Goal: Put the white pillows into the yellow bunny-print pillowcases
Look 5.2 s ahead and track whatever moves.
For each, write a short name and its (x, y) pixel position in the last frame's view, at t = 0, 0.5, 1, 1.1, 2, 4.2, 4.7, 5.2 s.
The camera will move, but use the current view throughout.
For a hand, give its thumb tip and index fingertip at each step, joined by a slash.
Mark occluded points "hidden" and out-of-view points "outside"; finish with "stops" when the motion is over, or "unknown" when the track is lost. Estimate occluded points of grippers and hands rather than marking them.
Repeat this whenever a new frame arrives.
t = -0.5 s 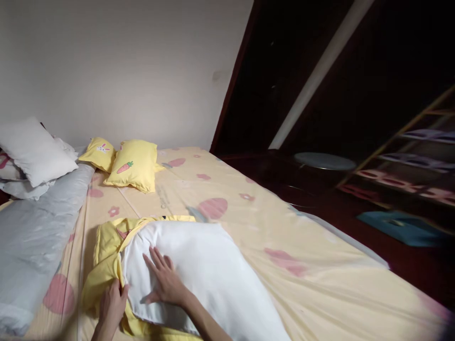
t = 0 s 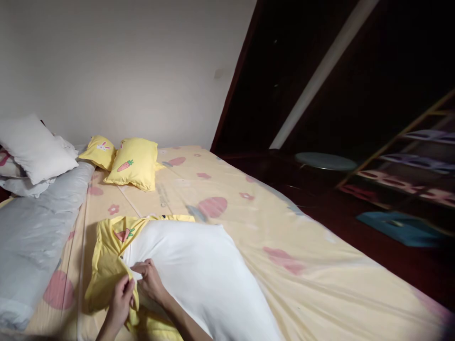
white pillow: (199, 279) (195, 279) (191, 273) (193, 276) (189, 277) (183, 276) (164, 272) (168, 267)
yellow bunny-print pillowcase: (110, 268) (108, 271) (101, 262) (101, 262) (103, 264) (100, 267) (98, 257) (96, 263)
left hand: (134, 280)/(133, 292) (134, 305)/(126, 319) (138, 250)/(141, 244) (138, 246)/(142, 247) (145, 240)/(145, 245) (142, 248)/(143, 239) (134, 227)/(136, 235) (125, 294)/(137, 279)
right hand: (138, 280)/(132, 280) (146, 257)/(145, 260) (154, 241)/(153, 248) (158, 247)/(155, 253) (167, 249)/(161, 240) (204, 251)/(205, 240) (180, 253)/(177, 238) (180, 307)/(169, 280)

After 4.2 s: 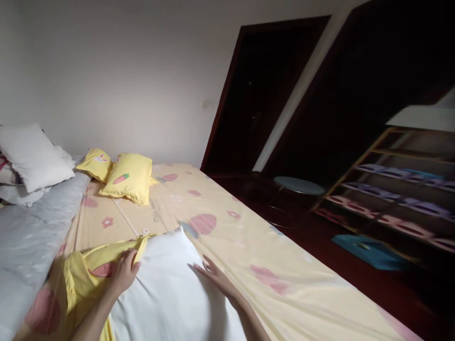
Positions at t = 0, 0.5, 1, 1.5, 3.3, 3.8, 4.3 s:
white pillow: (174, 294) (157, 288) (160, 284) (153, 259) (155, 274) hidden hidden
yellow bunny-print pillowcase: (91, 282) (90, 271) (87, 278) (86, 276) (84, 274) (87, 273) (80, 279)
left hand: (136, 263)/(136, 254) (128, 240)/(130, 249) (116, 313)/(129, 296) (105, 307)/(105, 308) (121, 309)/(119, 311) (134, 298)/(136, 304) (116, 295)/(117, 297)
right hand: (194, 267)/(196, 257) (172, 268)/(170, 254) (171, 329)/(161, 298) (139, 269)/(129, 262) (135, 293)/(126, 289) unknown

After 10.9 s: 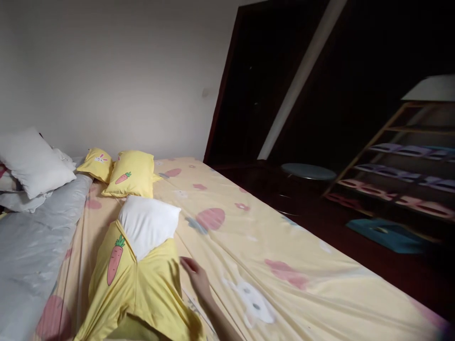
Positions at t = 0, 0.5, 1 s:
yellow bunny-print pillowcase: hidden (139, 279) (144, 311)
right hand: (178, 261)/(174, 272) (160, 256)/(158, 250) (193, 234)/(186, 203)

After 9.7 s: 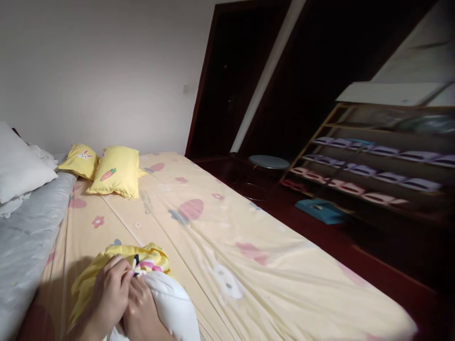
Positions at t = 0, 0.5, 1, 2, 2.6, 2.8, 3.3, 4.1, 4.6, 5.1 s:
white pillow: (162, 305) (161, 301) (160, 298) (154, 289) (146, 293) (147, 292) (147, 287) (151, 286) (145, 288) (148, 283)
yellow bunny-print pillowcase: (114, 267) (120, 273) (119, 263) (111, 254) (110, 253) (108, 254) (110, 253) (120, 242) (121, 238) (115, 241)
left hand: (128, 266)/(130, 280) (122, 280)/(122, 296) (122, 274)/(125, 284) (120, 264)/(124, 275) (116, 259)/(121, 267) (118, 263)/(122, 269) (127, 276)/(134, 284) (120, 264)/(138, 257) (91, 274)/(95, 268) (88, 278)/(89, 294)

